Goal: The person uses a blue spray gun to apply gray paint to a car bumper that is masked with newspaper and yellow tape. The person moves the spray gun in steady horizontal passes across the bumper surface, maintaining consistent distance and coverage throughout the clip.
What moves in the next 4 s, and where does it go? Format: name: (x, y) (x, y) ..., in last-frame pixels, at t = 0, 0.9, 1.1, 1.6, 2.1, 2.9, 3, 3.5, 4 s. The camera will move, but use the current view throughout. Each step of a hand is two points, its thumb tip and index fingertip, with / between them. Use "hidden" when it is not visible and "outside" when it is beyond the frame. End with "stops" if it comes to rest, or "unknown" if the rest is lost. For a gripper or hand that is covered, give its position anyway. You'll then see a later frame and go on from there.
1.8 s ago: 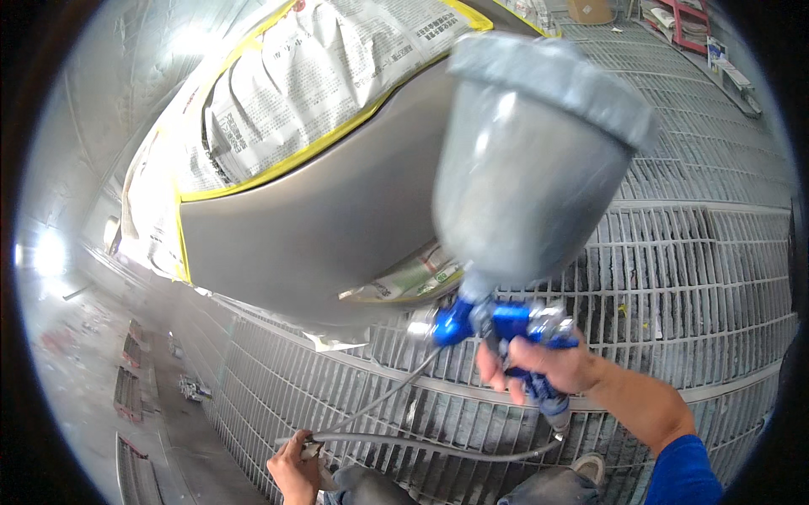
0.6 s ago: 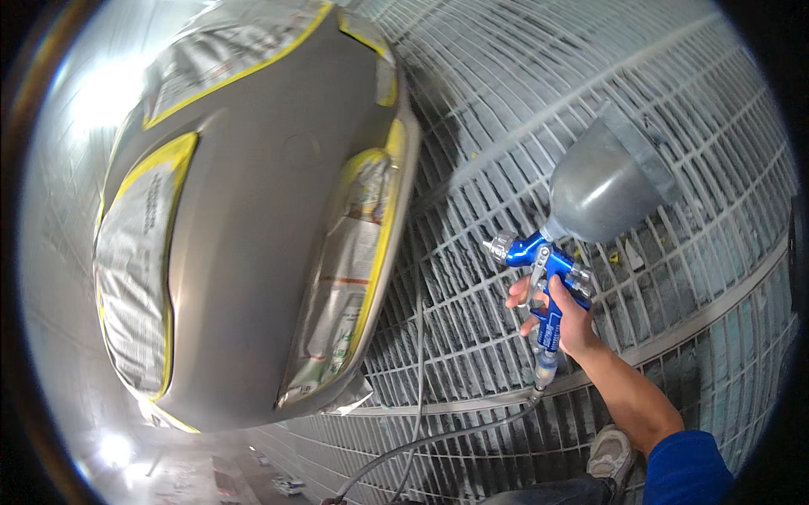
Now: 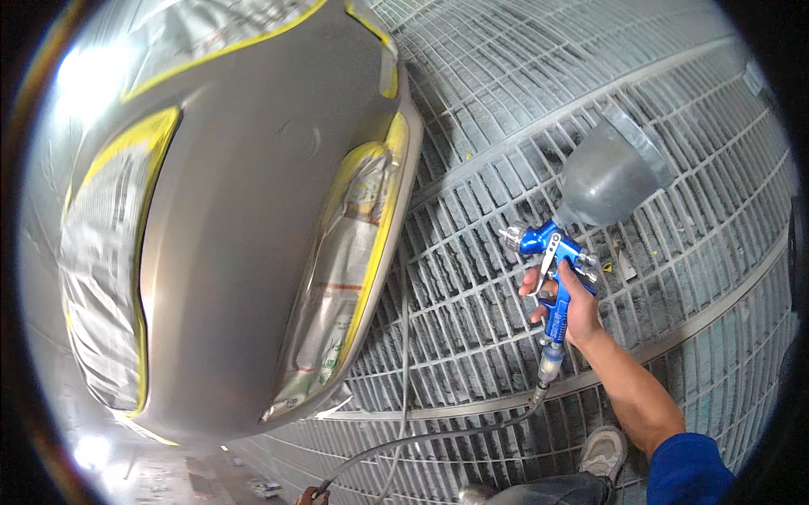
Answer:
blue spray gun with gray cup: (561, 237) (605, 168) (557, 217) (519, 217) (502, 65) (486, 32) (492, 21) (495, 35) (552, 163)
gray air hose: (417, 438) (453, 411) (438, 440) (463, 465) (475, 380) (502, 385) (494, 368) (487, 381) (512, 436)
beige wiping cloth: hidden hidden hidden hidden (422, 494) (438, 485) (437, 478) hidden hidden
left hand: (323, 495)/(319, 493) (347, 480)/(341, 471) (344, 481)/(336, 478) outside/(367, 495) (417, 486)/(404, 480) (437, 483)/(421, 470) (437, 473)/(423, 461) (429, 464)/(418, 453) (424, 491)/(412, 489)
right hand: (565, 262)/(533, 266) (609, 199)/(565, 208) (565, 238)/(536, 250) (528, 234)/(517, 250) (509, 81)/(501, 96) (495, 41)/(492, 64) (497, 27)/(492, 49) (498, 41)/(493, 61) (567, 180)/(544, 198)

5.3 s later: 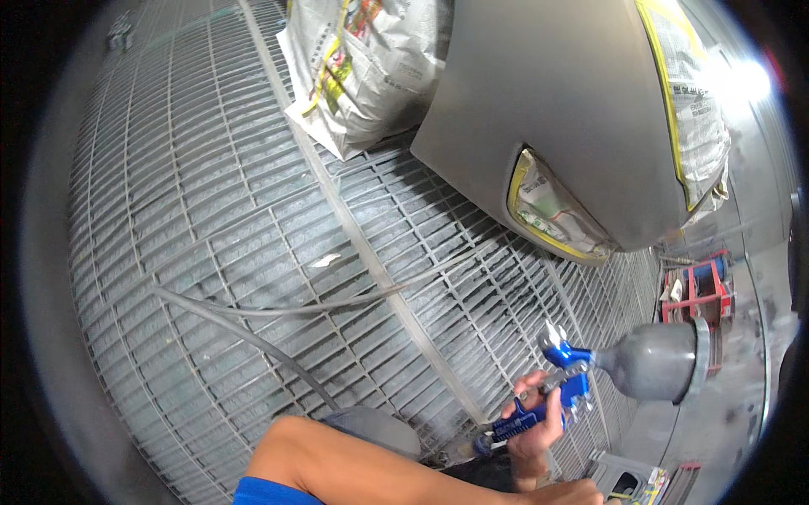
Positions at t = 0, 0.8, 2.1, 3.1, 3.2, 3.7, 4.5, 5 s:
blue spray gun with gray cup: (587, 366) (601, 360) (587, 353) (591, 365) (595, 367) (615, 388) (640, 418) (639, 420)
beige wiping cloth: hidden hidden (606, 488) outside outside outside outside outside
right hand: (564, 388)/(537, 377) (577, 386)/(551, 371) (554, 375)/(531, 371) (562, 391)/(545, 376) (568, 395)/(549, 381) (591, 414)/(566, 402) (618, 432)/(605, 419) (623, 437)/(609, 420)

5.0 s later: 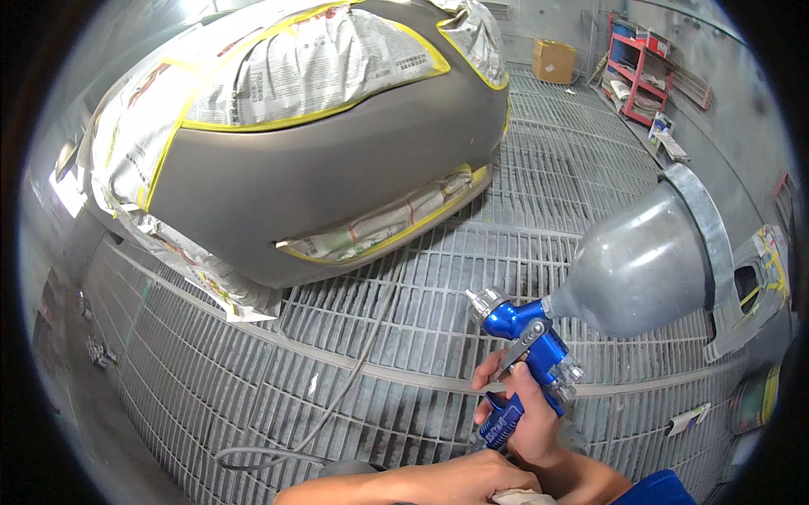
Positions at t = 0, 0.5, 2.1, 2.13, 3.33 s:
blue spray gun with gray cup: (546, 318) (543, 318) (532, 319) (531, 319) (513, 323)
beige wiping cloth: (522, 499) (514, 500) (539, 496) (541, 496) hidden
right hand: (517, 364)/(495, 354) (517, 355)/(497, 345) (519, 354)/(485, 362) (519, 356)/(483, 364) (515, 362)/(474, 354)

